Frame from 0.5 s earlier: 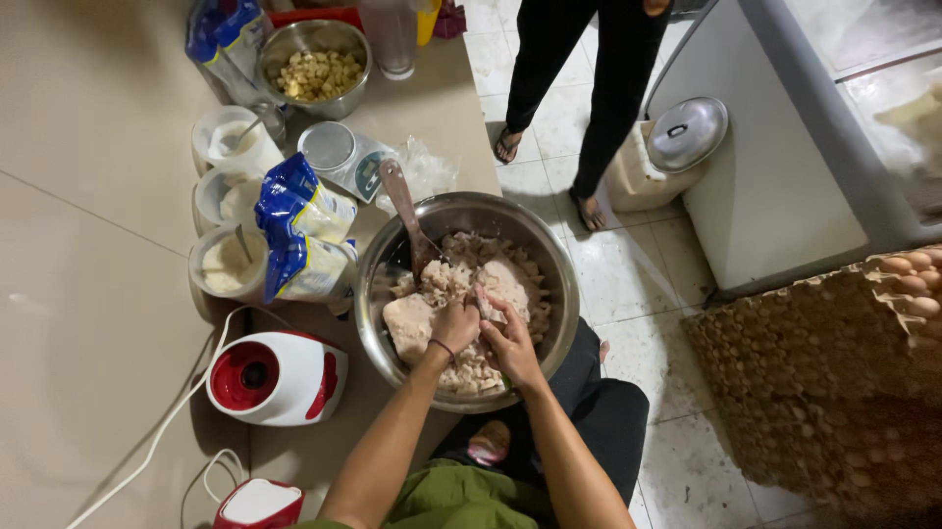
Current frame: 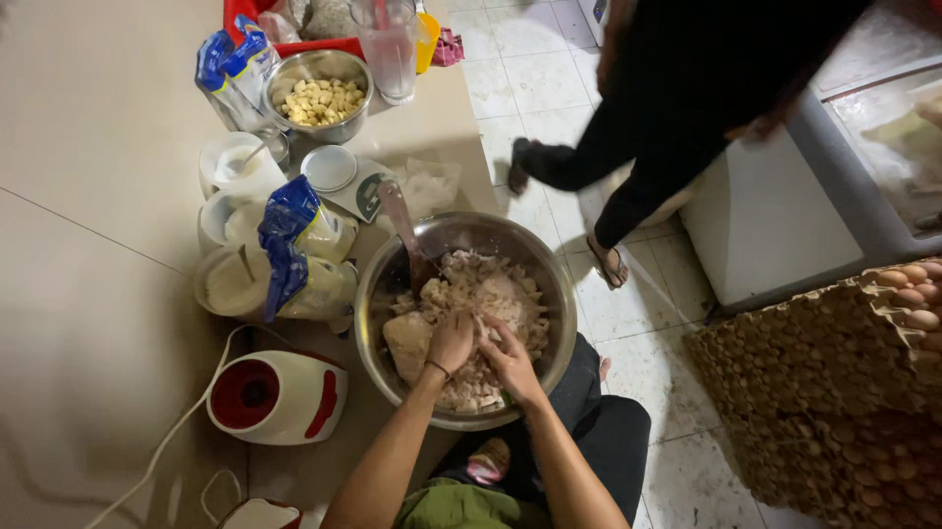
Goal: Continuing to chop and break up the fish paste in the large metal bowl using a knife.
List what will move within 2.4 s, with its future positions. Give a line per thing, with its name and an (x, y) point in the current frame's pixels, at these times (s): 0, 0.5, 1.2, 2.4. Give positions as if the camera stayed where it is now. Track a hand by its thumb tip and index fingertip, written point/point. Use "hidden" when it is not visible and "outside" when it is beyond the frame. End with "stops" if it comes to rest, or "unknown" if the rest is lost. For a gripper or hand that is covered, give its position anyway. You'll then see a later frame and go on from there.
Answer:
small green-handled knife: (497, 379) (494, 371) (498, 370) (494, 359)
left hand: (467, 311)/(476, 331) (475, 299)/(487, 324) (488, 319)/(479, 333) (479, 302)/(488, 332)
right hand: (484, 338)/(479, 319) (487, 338)/(488, 318) (493, 335)/(502, 305) (486, 338)/(485, 306)

